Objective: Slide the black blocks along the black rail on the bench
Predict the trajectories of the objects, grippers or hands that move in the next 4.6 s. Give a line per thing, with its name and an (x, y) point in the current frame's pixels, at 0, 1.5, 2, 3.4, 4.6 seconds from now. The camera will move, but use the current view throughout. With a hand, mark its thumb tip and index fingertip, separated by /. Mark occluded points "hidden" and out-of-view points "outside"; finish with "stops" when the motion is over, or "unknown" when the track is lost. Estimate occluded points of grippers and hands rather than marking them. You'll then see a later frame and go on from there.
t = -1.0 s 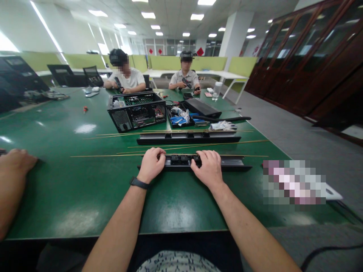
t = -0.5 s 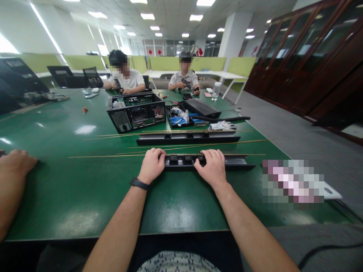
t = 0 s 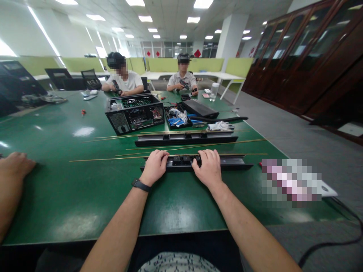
thin brass rod: (168, 156) (179, 156) (187, 155) (200, 155) (211, 155)
left hand: (167, 156)/(169, 157) (166, 156)/(167, 157) (168, 157)/(169, 157) (172, 155)/(173, 157) (174, 155)/(176, 157)

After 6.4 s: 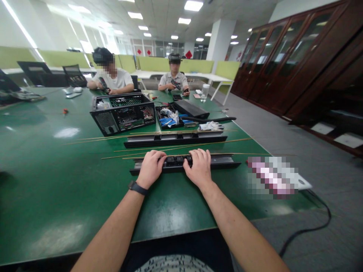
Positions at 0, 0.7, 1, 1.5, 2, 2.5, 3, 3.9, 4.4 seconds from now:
left hand: (165, 156)/(166, 158) (162, 157)/(163, 157) (167, 157)/(168, 157) (164, 156)/(166, 157) (162, 157)/(167, 156) (157, 157)/(160, 157) (163, 157)/(165, 153) (161, 159)/(166, 154) (175, 163)/(169, 154)
right hand: (187, 159)/(189, 153) (186, 160)/(189, 153) (187, 159)/(188, 152) (186, 159)/(189, 153) (187, 159)/(189, 150) (212, 155)/(212, 149) (211, 156)/(211, 153) (200, 160)/(198, 153) (200, 158)/(199, 153)

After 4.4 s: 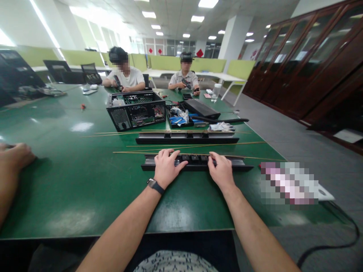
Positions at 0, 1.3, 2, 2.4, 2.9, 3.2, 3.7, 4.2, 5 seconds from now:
long black rail: (197, 163) (189, 160) stops
thin brass rod: (210, 155) (198, 151) stops
small black block: (185, 159) (174, 152) (179, 148) (179, 142) (179, 138) (178, 138) (177, 139) (176, 141) (175, 144)
small black block: (204, 159) (204, 159) (204, 159) (204, 159) (204, 159) (204, 159) (196, 135) (196, 137) (203, 143)
left hand: (185, 162)/(179, 153) (176, 159)/(169, 154) (176, 159)/(170, 152) stops
right hand: (210, 159)/(209, 154) (209, 154)/(206, 151) (211, 155)/(210, 151) (210, 155)/(210, 151) (208, 155)/(209, 150) (198, 158)/(204, 148) (194, 157)/(198, 149) (194, 157)/(196, 149) (203, 157)/(206, 153)

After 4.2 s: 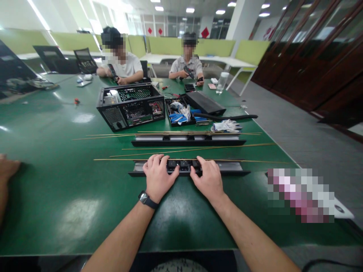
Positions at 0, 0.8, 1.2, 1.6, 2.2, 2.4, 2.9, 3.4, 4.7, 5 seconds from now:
small black block: (184, 165) (184, 165) (184, 165) (184, 165) (184, 164) (185, 165) (191, 165) stops
small black block: (196, 164) (207, 165) (207, 166) hidden hidden hidden hidden (215, 166) (210, 165) (209, 165)
right hand: (194, 167)/(197, 158) (205, 166)/(208, 162) (202, 167)/(209, 161) (182, 168)/(188, 161) (182, 166)/(185, 163) (182, 167)/(185, 165) (187, 165)/(191, 166) (209, 163)/(211, 163) (209, 168)/(213, 163) (220, 166)/(220, 163)

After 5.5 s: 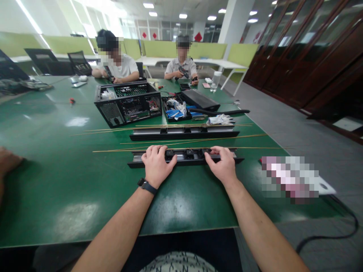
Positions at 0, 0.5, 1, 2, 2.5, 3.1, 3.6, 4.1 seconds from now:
small black block: (189, 153) (189, 153) (189, 153) (189, 152) (189, 153) (187, 161) stops
right hand: (207, 154)/(211, 150) (204, 155)/(207, 152) (205, 155)/(208, 152) (188, 156)/(189, 152) (192, 157)/(194, 151) (203, 155)/(208, 152) (204, 155)/(209, 154) (214, 152)/(219, 152)

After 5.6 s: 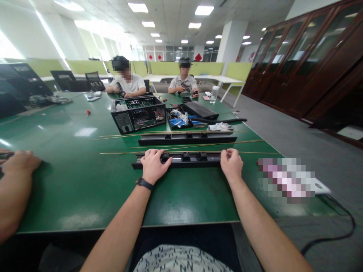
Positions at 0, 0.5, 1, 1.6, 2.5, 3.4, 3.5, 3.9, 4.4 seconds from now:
small black block: (165, 156) (162, 160) (161, 162) (161, 162) (160, 163) (163, 162) stops
left hand: (170, 158)/(165, 152) (167, 162)/(161, 155) stops

